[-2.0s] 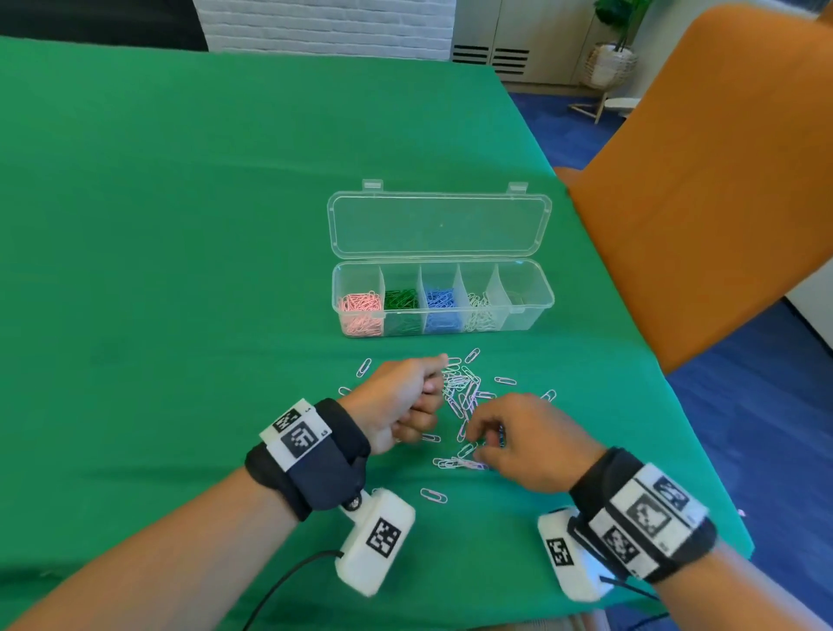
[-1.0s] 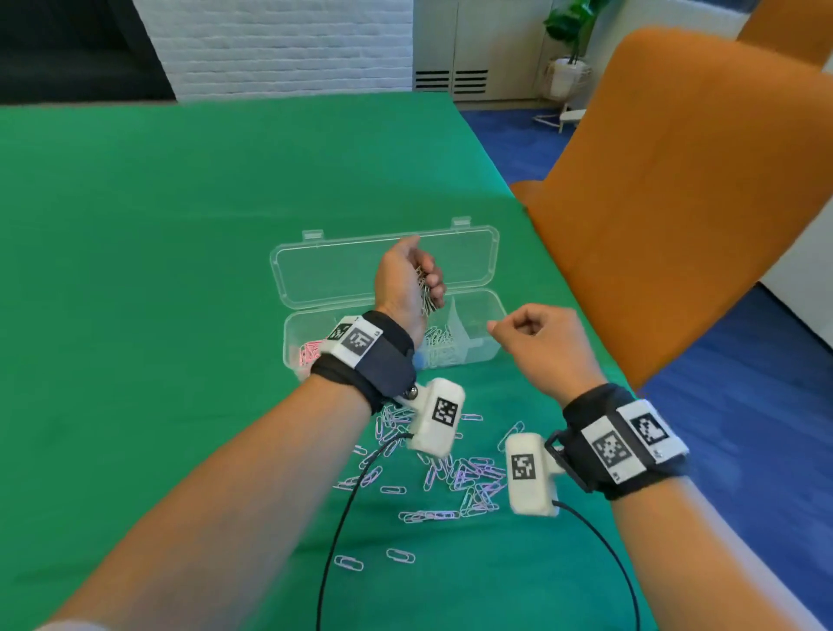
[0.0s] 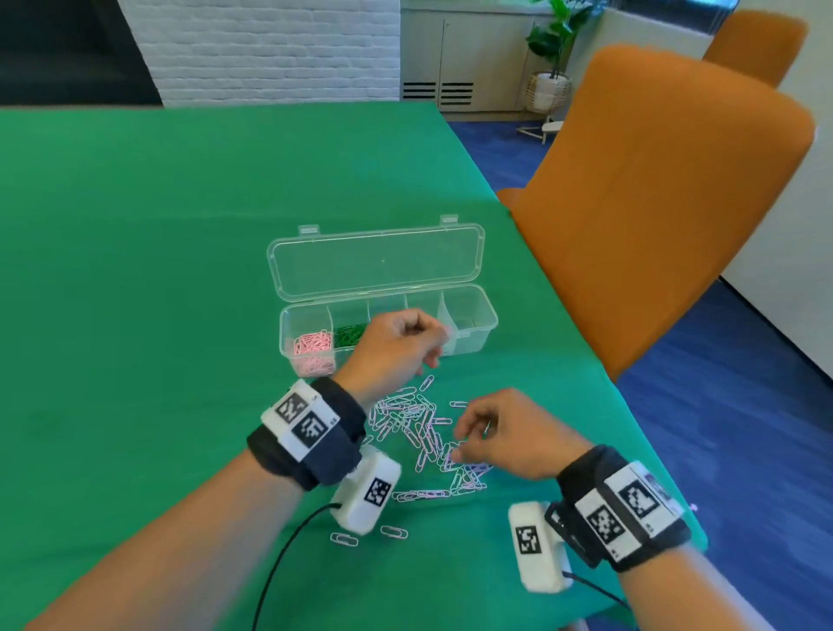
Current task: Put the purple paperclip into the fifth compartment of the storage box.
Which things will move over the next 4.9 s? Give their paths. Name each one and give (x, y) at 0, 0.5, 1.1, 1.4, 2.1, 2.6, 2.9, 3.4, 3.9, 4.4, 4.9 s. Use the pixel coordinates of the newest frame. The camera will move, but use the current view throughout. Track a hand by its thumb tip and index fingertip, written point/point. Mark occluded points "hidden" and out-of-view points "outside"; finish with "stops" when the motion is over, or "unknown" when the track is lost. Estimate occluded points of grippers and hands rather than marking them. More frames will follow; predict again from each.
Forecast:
left hand: (449, 333)/(446, 341) (428, 476)/(427, 469) (447, 450)/(452, 448) (452, 461)/(434, 452) (449, 465)/(443, 450) (437, 466)/(430, 461) (429, 464)/(424, 466) (406, 442)/(409, 445) (406, 431)/(421, 451) (417, 499)/(399, 493) (409, 486)/(399, 496)
right hand: (449, 456)/(459, 444) (454, 466)/(448, 464) (464, 468)/(468, 468) (456, 470)/(472, 472) (474, 466)/(457, 469) (473, 472)/(464, 474) (473, 477)/(472, 479) (455, 466)/(452, 466) (398, 470)/(409, 466) (429, 494)/(432, 490) (434, 487)/(437, 488)

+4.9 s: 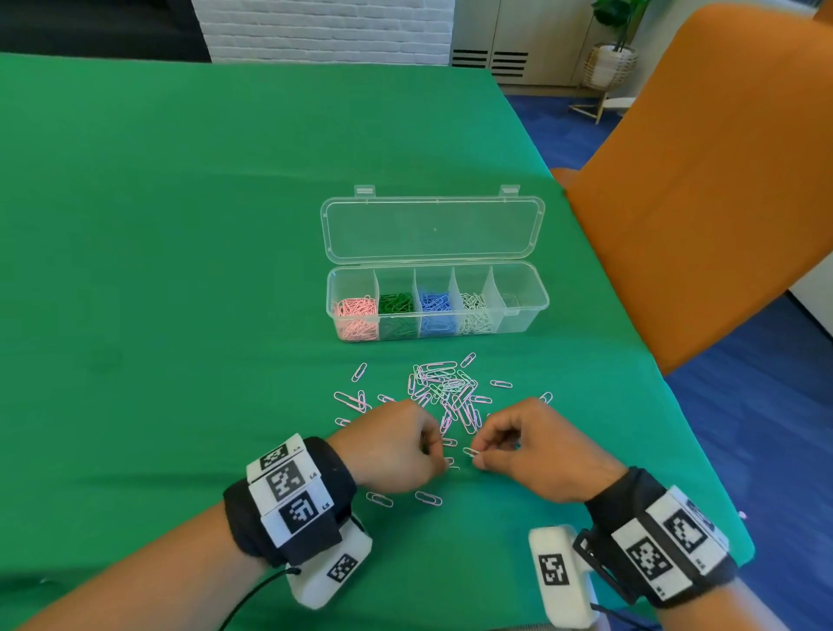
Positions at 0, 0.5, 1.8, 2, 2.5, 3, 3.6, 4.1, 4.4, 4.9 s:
second bunch of white paperclips: hidden hidden hidden hidden (423, 349) (420, 367) (430, 377) (440, 386) hidden hidden
left hand: (448, 457)/(436, 466) (449, 446)/(448, 453) (430, 367)/(428, 372) (428, 354)/(427, 370) (428, 342)/(418, 347) (431, 355)/(445, 347) (472, 361)/(469, 377) (456, 339)/(472, 374) (483, 257)/(484, 280) (486, 224)/(509, 253)
right hand: (471, 462)/(476, 463) (485, 434)/(491, 440) (479, 375)/(478, 377) (479, 371)/(479, 379) (472, 383)/(477, 390) (473, 370)/(480, 364) (473, 376)/(485, 379) (456, 362)/(462, 370) (542, 261)/(538, 294) (581, 285)/(579, 312)

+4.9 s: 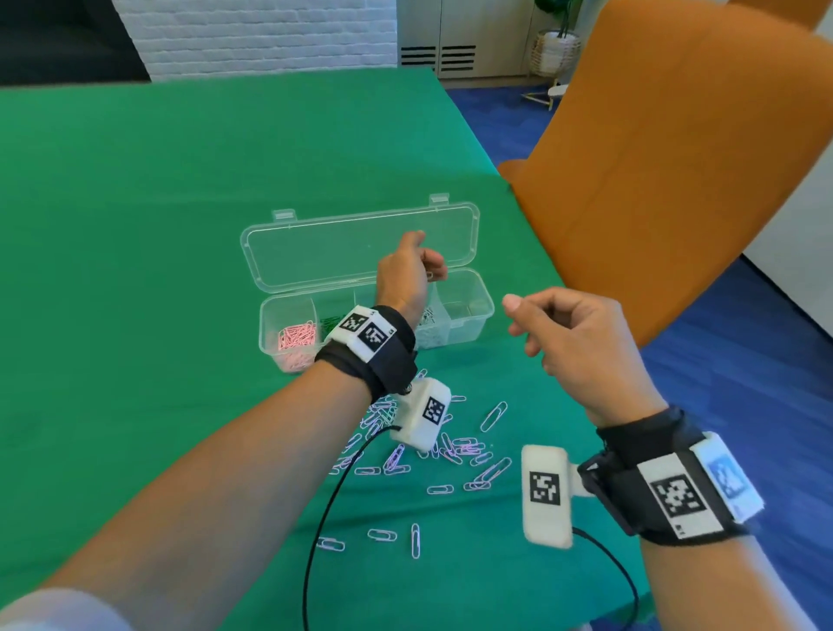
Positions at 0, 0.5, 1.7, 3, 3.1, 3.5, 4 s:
left hand: (418, 236)/(444, 265) (401, 225)/(436, 232) (366, 395)/(377, 404) (355, 391)/(358, 398) (363, 389)/(371, 392) (337, 383)/(349, 390) (336, 367)/(333, 387)
right hand: (511, 297)/(513, 324) (501, 315)/(503, 333) (403, 400)/(400, 400) (375, 431)/(382, 425) (379, 433)/(384, 427) (386, 434)/(389, 431) (369, 424)/(378, 420)

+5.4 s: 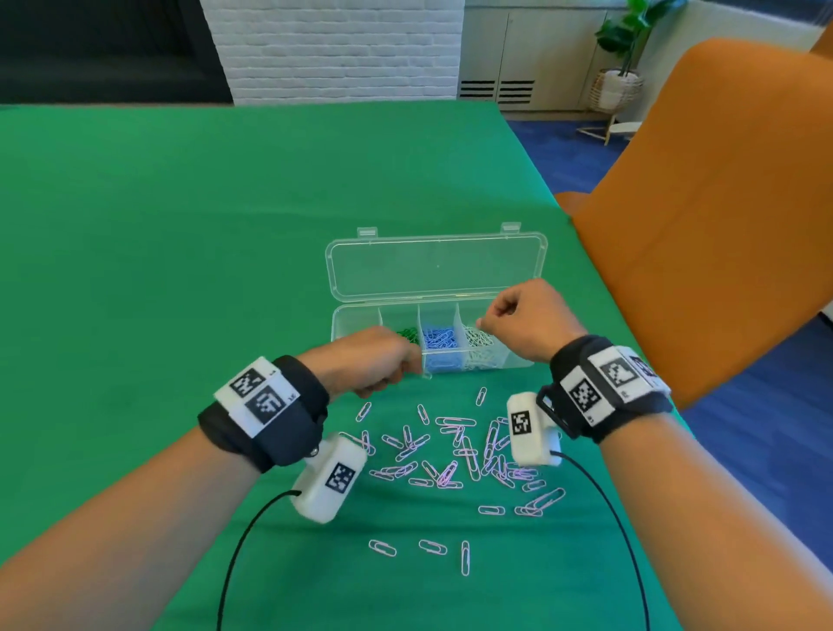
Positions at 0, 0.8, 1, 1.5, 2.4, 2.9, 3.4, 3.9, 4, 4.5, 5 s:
left hand: (416, 366)/(404, 372) (491, 322)/(495, 324) (490, 307)/(494, 296) (385, 450)/(388, 431) (398, 572)/(388, 534) (406, 489)/(403, 509) (398, 484)/(377, 461) (375, 479)/(356, 422) (363, 471)/(348, 401) (385, 468)/(384, 423) (400, 492)/(405, 448)
right hand: (479, 318)/(491, 330) (583, 386)/(593, 403) (573, 418)/(582, 425) (460, 426)/(465, 443) (479, 559)/(497, 546) (441, 522)/(444, 512) (428, 501)/(464, 507) (485, 423)/(508, 428) (502, 412)/(520, 410) (449, 394)/(455, 403) (399, 478)/(415, 432)

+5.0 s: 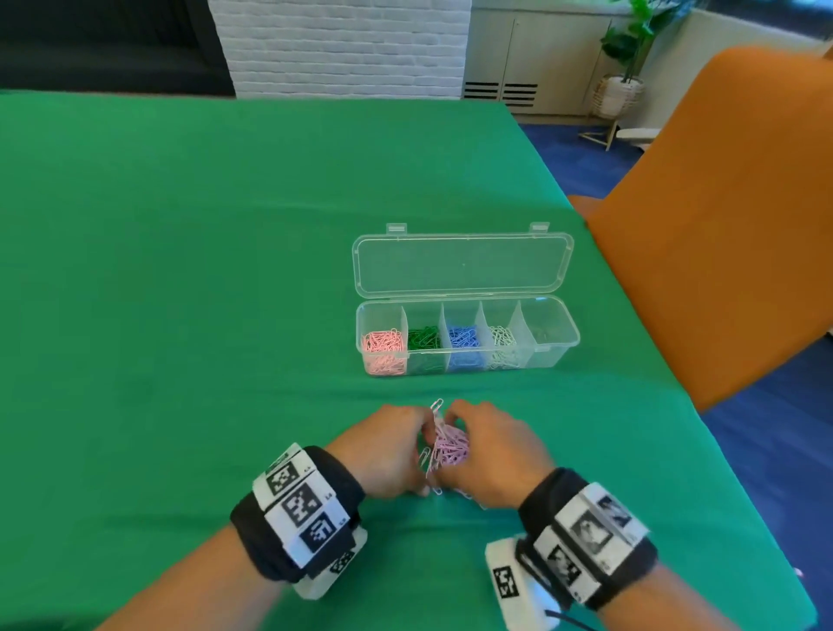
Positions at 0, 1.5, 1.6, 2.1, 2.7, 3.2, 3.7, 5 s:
large bunch of purple paperclips: (448, 445) (536, 347) (536, 347) (536, 347) (536, 347) hidden hidden hidden
small bunch of purple paperclips: hidden (427, 437) (428, 451) (445, 439) (556, 301) hidden hidden hidden
few purple paperclips: hidden hidden hidden hidden hidden (449, 454) (449, 454) (507, 431)
left hand: (427, 491)/(432, 447) (417, 401)/(406, 330) (407, 415)/(400, 336) (413, 410)/(399, 332) (416, 411)/(402, 334) (399, 458)/(406, 443) (407, 451)/(418, 450) (420, 459)/(425, 451)
right hand: (428, 477)/(441, 431) (417, 450)/(413, 416) (419, 479)/(406, 429) (453, 443)/(443, 449) (557, 306)/(551, 306) (498, 462)/(498, 444) (438, 404)/(426, 411) (499, 433)/(505, 431)

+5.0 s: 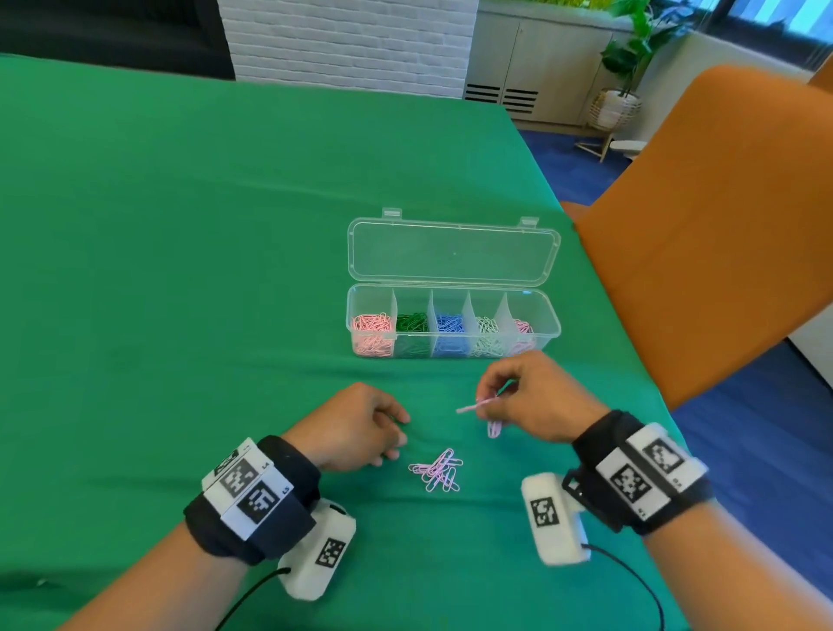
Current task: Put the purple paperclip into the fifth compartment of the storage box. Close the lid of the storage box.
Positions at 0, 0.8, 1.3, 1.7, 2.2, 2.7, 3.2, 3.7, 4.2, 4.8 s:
small cluster of purple paperclips: (437, 471) (437, 471) (430, 471) (432, 467) (512, 302) hidden hidden hidden hidden hidden
single purple paperclip: hidden hidden hidden hidden (450, 482) (450, 482) (441, 496) hidden hidden hidden
left hand: (402, 435)/(407, 428) (399, 452)/(406, 446) (405, 492)/(404, 457) (409, 492)/(405, 456) (412, 484)/(408, 455) (412, 485)/(408, 454) (414, 489)/(408, 453) (410, 486)/(406, 456) (444, 428)/(437, 403) (525, 306)/(490, 241)
right hand: (479, 414)/(485, 411) (509, 323)/(510, 316) (429, 480)/(414, 454) (439, 474)/(431, 470) (510, 313)/(516, 310) (528, 300)/(534, 300) (442, 490)/(450, 487) (491, 395)/(477, 402) (535, 277)/(541, 285) (529, 293)/(534, 245)

